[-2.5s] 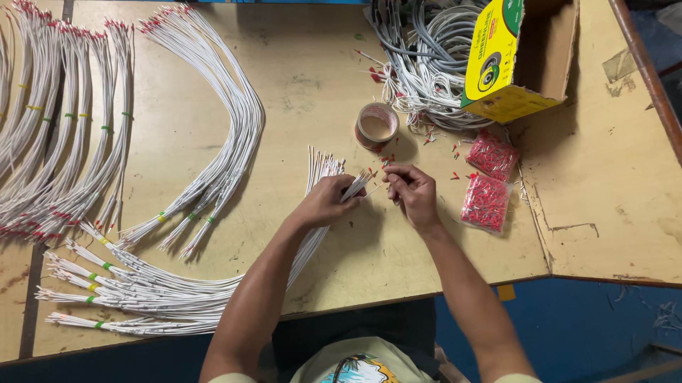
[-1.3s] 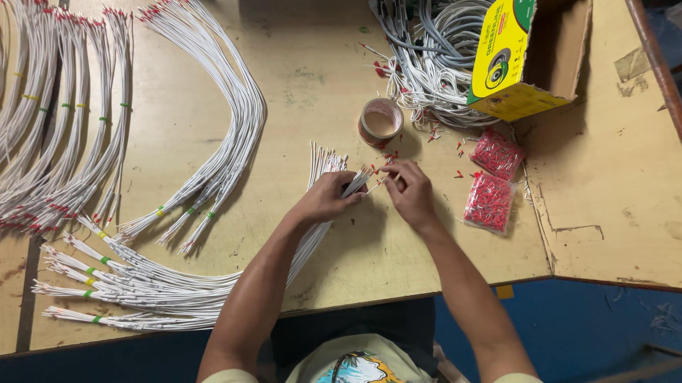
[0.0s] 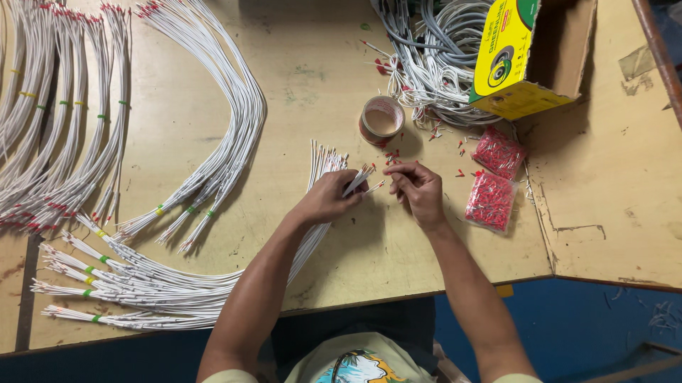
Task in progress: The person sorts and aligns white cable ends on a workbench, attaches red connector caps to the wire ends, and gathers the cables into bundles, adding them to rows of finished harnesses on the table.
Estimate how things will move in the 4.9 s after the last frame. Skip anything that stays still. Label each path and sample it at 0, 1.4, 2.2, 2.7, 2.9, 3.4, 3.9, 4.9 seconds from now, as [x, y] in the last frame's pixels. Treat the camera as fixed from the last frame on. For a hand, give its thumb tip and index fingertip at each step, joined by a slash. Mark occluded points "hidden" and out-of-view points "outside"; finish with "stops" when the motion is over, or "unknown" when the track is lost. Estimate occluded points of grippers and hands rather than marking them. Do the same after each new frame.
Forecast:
right hand: [394, 174]/[390, 170] [386, 177]/[374, 167] [382, 170]/[388, 168] [391, 174]/[395, 170] [388, 176]/[388, 170] [391, 175]/[389, 171] [388, 177]/[386, 173] [387, 184]/[393, 182]

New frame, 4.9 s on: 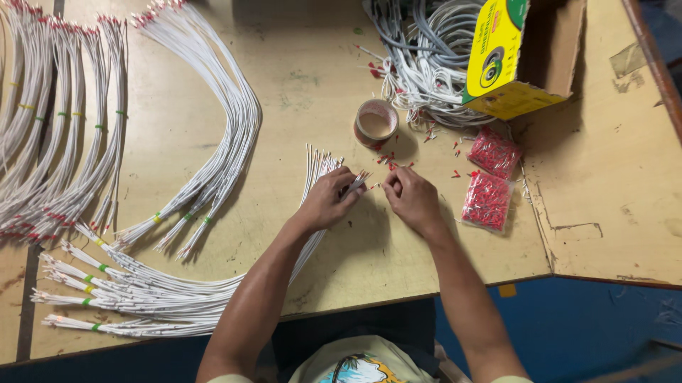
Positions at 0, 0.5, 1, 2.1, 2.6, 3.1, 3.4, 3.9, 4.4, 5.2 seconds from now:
red connector cap: hidden hidden hidden hidden [393, 166] [383, 175] [378, 181] [375, 183] [373, 188] hidden
right hand: [384, 186]/[390, 184] [379, 182]/[382, 179] [390, 176]/[385, 172] [404, 172]/[407, 169] [393, 173]/[400, 174] [389, 177]/[387, 170] [388, 177]/[386, 175] [385, 181]/[383, 177] [391, 173]/[391, 169] [389, 173]/[394, 176]

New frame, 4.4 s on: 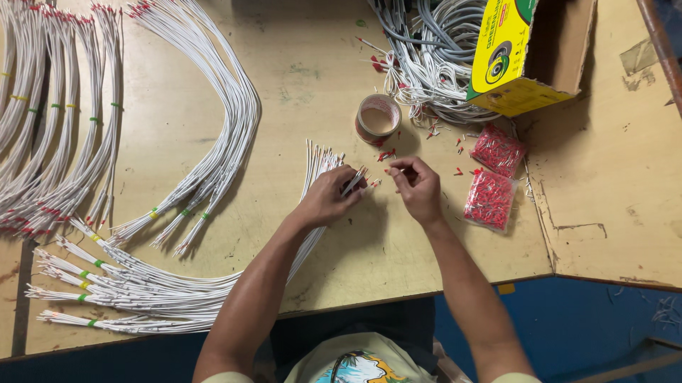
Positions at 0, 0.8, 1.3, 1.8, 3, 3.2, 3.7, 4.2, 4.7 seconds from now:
red connector cap: hidden [393, 167] [383, 175] [385, 170] [377, 179] [375, 181] [372, 184] hidden hidden
right hand: [392, 169]/[392, 165] [390, 170]/[395, 172] [388, 176]/[387, 168] [391, 173]/[390, 168] [385, 180]/[387, 172] [382, 182]/[384, 173] [377, 185]/[379, 173] [381, 179]/[382, 169] [400, 177]/[407, 172]

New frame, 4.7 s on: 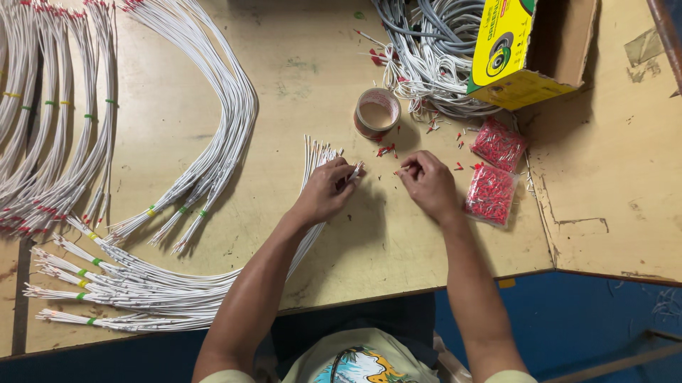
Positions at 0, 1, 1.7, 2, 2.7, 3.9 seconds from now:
red connector cap: [399, 171] [379, 173] [371, 180] hidden hidden hidden
red connector cap: hidden hidden hidden hidden [406, 165] [379, 172]
right hand: [400, 172]/[407, 167] [385, 173]/[381, 169] [376, 180]/[380, 174] [402, 161]/[401, 157] [411, 166]/[417, 166] [388, 172]/[386, 169]

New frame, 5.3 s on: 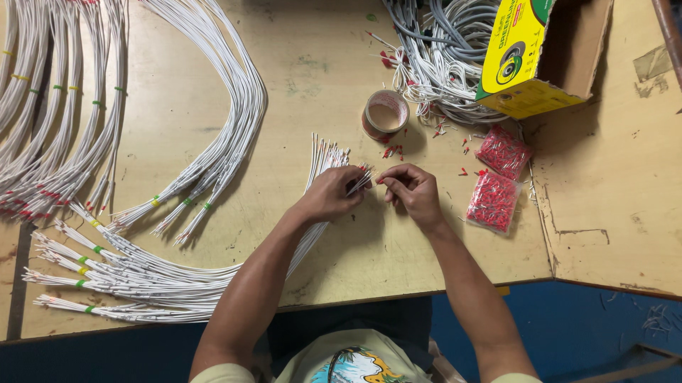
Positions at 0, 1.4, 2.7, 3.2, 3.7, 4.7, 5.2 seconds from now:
red connector cap: hidden hidden hidden hidden hidden [395, 154] [375, 163]
left hand: [361, 194]/[365, 187] [360, 186]/[360, 178] [360, 190]/[365, 184] [362, 192]/[363, 183] [358, 184]/[365, 180] [359, 177]/[358, 169] [360, 181]/[357, 175]
right hand: [388, 179]/[385, 177] [406, 171]/[413, 170] [390, 171]/[391, 167] [384, 177]/[386, 172] [407, 159]/[408, 155] [395, 151]/[399, 156] [380, 163]/[376, 160]

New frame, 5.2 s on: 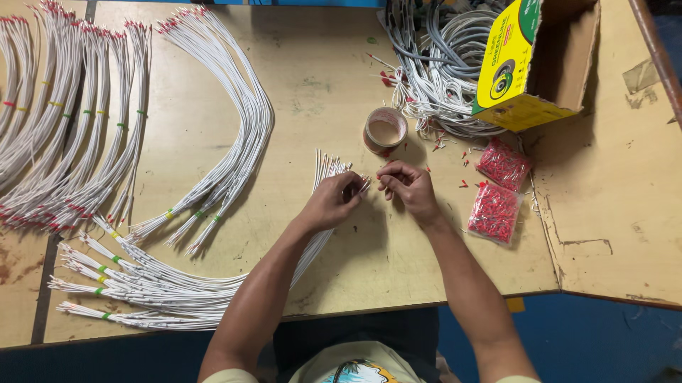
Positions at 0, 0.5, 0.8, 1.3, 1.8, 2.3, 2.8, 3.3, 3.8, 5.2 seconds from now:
white cable bundle: [312, 251] [315, 251] [315, 252] [314, 251] [315, 251] [316, 251] [316, 252] [315, 251] [310, 238] [264, 259]
left hand: [364, 194]/[361, 188] [364, 196]/[363, 189] [364, 197]/[362, 190] [365, 191]/[362, 187] [364, 192]/[364, 187] [365, 196]/[365, 190] [366, 197]/[368, 189] [365, 192]/[365, 187] [347, 170]/[338, 177] [331, 209]/[319, 200]
right hand: [384, 176]/[380, 173] [383, 179]/[380, 176] [375, 184]/[376, 181] [401, 168]/[405, 164] [404, 167]/[410, 167] [389, 176]/[385, 169] [386, 178]/[385, 174] [386, 180]/[382, 174] [380, 164]/[377, 160] [372, 164]/[369, 161]

